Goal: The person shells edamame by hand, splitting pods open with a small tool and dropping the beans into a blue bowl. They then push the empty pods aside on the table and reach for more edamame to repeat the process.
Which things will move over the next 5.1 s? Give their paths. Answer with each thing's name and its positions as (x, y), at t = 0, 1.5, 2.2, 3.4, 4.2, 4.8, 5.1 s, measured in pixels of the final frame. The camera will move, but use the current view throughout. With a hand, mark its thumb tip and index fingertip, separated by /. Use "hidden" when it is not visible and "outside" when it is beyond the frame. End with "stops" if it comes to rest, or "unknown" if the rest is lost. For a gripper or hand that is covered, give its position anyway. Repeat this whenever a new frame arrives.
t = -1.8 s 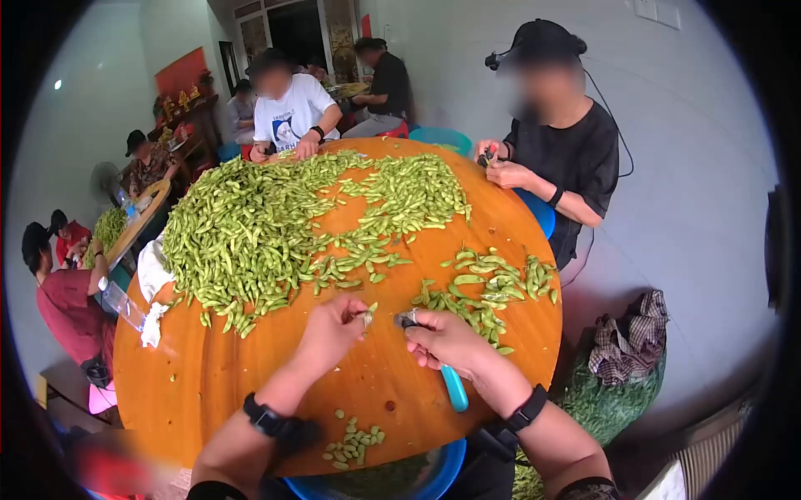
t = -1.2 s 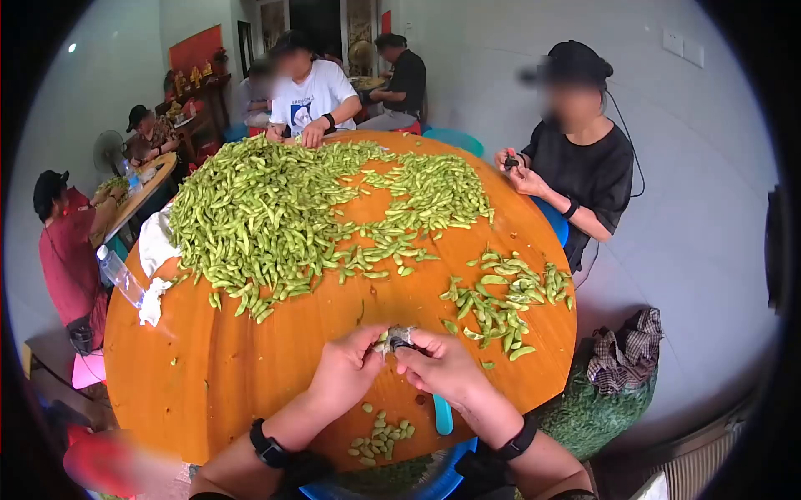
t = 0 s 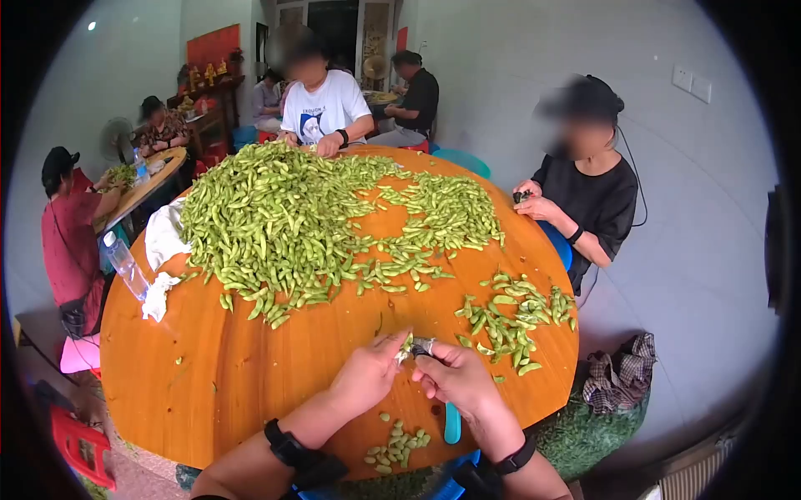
small shelling tool with teal handle: (451, 407) (507, 340) (492, 396) (450, 408) (446, 406) (444, 403) (436, 402)
green edamame pod: hidden hidden (430, 332) (403, 349) (394, 344) (400, 334) (402, 332)
left hand: (396, 361)/(410, 330) (405, 368)/(412, 362) (414, 341)/(426, 322) (394, 357)/(404, 343) (386, 343)/(391, 336) (392, 346)/(392, 341) (384, 352)/(386, 347)
right hand: (419, 359)/(412, 362) (506, 350)/(507, 348) (460, 348)/(453, 351) (418, 362)/(409, 360) (414, 352)/(404, 347) (403, 352)/(405, 353) (405, 348)/(407, 352)

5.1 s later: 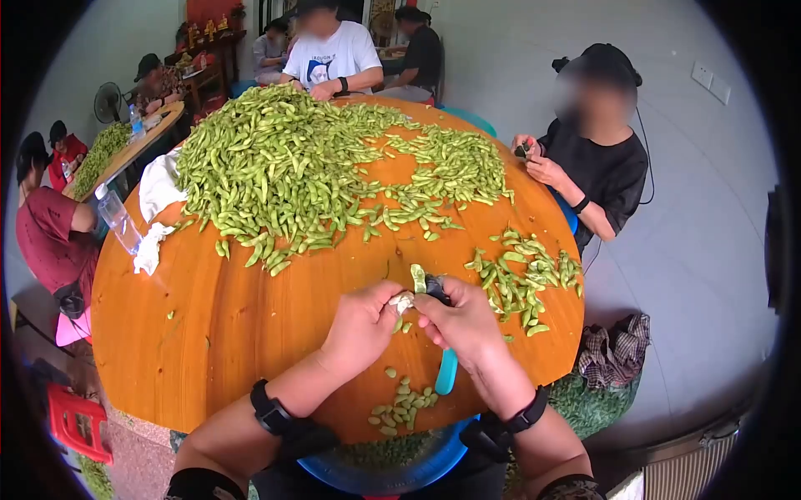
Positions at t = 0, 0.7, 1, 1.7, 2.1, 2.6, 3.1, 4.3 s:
small shelling tool with teal handle: (449, 359) (507, 362) (478, 385) (479, 377) (471, 385) (470, 373) (462, 382) (476, 380)
green edamame pod: (418, 279) (473, 298) stops
green edamame pod: hidden (405, 327) (417, 312) (430, 311) (426, 316) (426, 307) (412, 311) (429, 317)
left hand: (393, 301)/(395, 296) (393, 333)/(393, 321) (409, 321)/(423, 302) (414, 320)/(431, 300) (407, 329)/(424, 304) (379, 286)/(394, 286) (405, 317)/(403, 306) (419, 323)/(420, 323)
right hand: (418, 297)/(420, 302) (481, 311)/(472, 295) (442, 340)/(432, 340) (452, 332)/(441, 324) (438, 335)/(430, 330) (443, 321)/(432, 313) (429, 329)/(423, 322) (449, 332)/(441, 325)

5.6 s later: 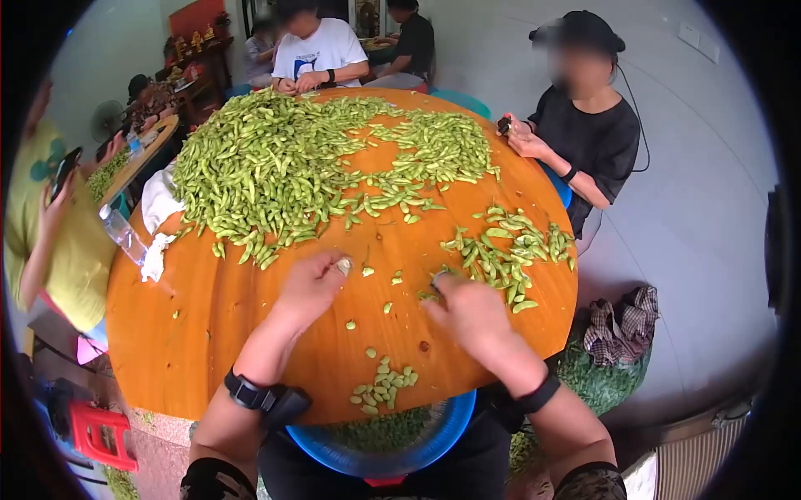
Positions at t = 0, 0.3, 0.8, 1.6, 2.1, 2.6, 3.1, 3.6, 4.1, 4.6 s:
small shelling tool with teal handle: (438, 287) (516, 316) stops
small heap of shelled beans: (383, 385) (383, 385) (383, 385) (384, 387) (389, 434) hidden hidden hidden hidden hidden
bunch of edamame pods: (253, 222) (253, 222) (253, 222) (253, 222) (253, 222) (253, 222) (253, 222) (253, 222) (253, 222) (250, 205)
left hand: (341, 262)/(349, 263) (369, 277)/(371, 267) (395, 292)/(401, 281) (409, 352)/(422, 349) (390, 428)/(401, 416) (374, 413)/(388, 400) (393, 245)/(403, 232) (403, 265)/(407, 258) (385, 419)/(395, 403) (240, 185)/(229, 165)
right hand: (437, 304)/(445, 293) (460, 288)/(461, 281) (462, 290)/(461, 285) (459, 295)/(459, 283) (461, 292)/(460, 280) (459, 291)/(460, 286) (458, 296)/(458, 291) (460, 299)/(458, 290) (459, 297)/(460, 292) (456, 295)/(459, 297)

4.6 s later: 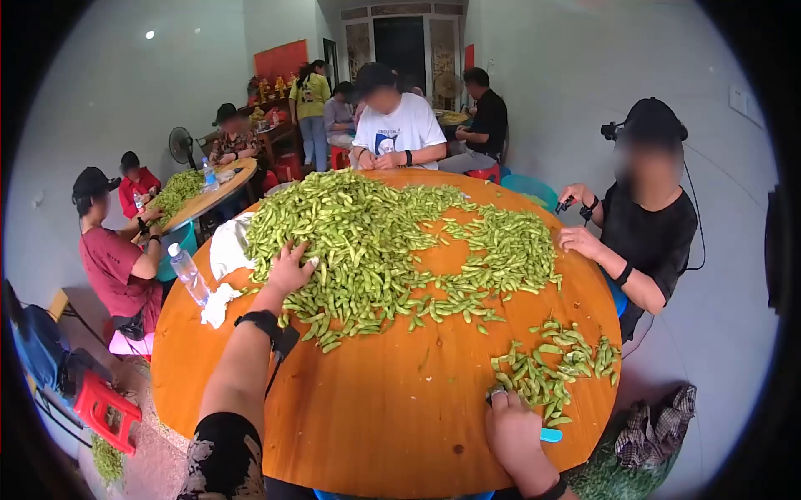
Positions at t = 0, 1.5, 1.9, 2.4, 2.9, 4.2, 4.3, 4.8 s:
small shelling tool with teal handle: (544, 434) (492, 388) (481, 465) (468, 474) (472, 465) (460, 481) stops
bunch of edamame pods: (320, 285) (397, 361) stops
left hand: (313, 264)/(304, 242) (328, 362)/(342, 348) (427, 418)/(448, 391) (426, 424)/(442, 396) (426, 409)/(447, 393) (428, 421)/(444, 402) (427, 421)/(443, 404) (427, 422)/(438, 412)
right hand: (498, 408)/(501, 410) (488, 405)/(495, 399) (455, 420)/(444, 420) (442, 425)/(438, 429) (451, 418)/(443, 419) (439, 431)/(431, 430) stops

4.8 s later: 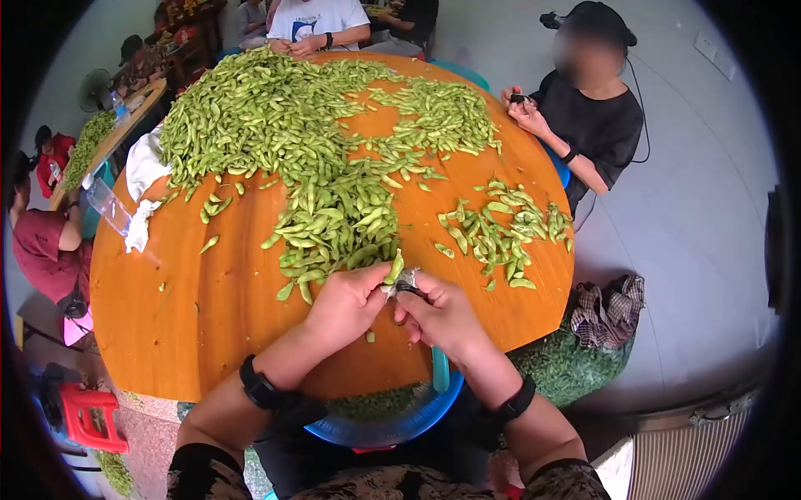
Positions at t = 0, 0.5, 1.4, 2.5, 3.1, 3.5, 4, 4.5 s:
small shelling tool with teal handle: (439, 354) (449, 353) (478, 375) (459, 362) (473, 368) (498, 357) (457, 352) (440, 359)
green edamame pod: hidden hidden (408, 302) (409, 295) (429, 292) hidden hidden hidden
left hand: (384, 290)/(394, 275) (380, 284)/(398, 281) (393, 310)/(408, 296) (390, 302)/(417, 281) (397, 312)/(418, 292) (356, 268)/(360, 248) (380, 290)/(400, 259) (387, 299)/(402, 262)
right hand: (401, 298)/(393, 298) (405, 300)/(398, 302) (444, 320)/(433, 323) (429, 308)/(420, 306) (447, 308)/(435, 295) (481, 293)/(477, 289) (418, 296)/(406, 297) (408, 299)/(401, 301)

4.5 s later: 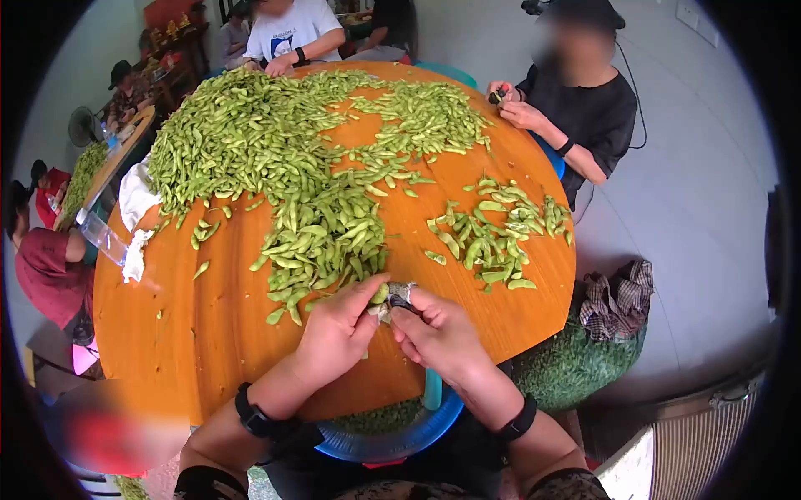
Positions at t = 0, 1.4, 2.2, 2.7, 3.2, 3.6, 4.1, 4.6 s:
small shelling tool with teal handle: (432, 374) (444, 385) (432, 375) (436, 370) (477, 340) (502, 361) (518, 356) (426, 445)
green edamame pod: (380, 294) (369, 283) (381, 299) (376, 297) (441, 261) (475, 269) hidden hidden
left hand: (374, 315)/(385, 275) (367, 296)/(372, 283) (375, 319)/(388, 285) (366, 296)/(376, 289) (363, 314)/(380, 303) (371, 334)/(387, 317) (365, 340)/(381, 327) (366, 416)/(382, 402)
right hand: (394, 314)/(387, 316) (395, 327)/(386, 319) (394, 315)/(384, 314) (394, 309)/(384, 308) (462, 274)/(452, 263) (478, 306)/(474, 307) (439, 326)/(440, 318) (422, 451)/(429, 439)

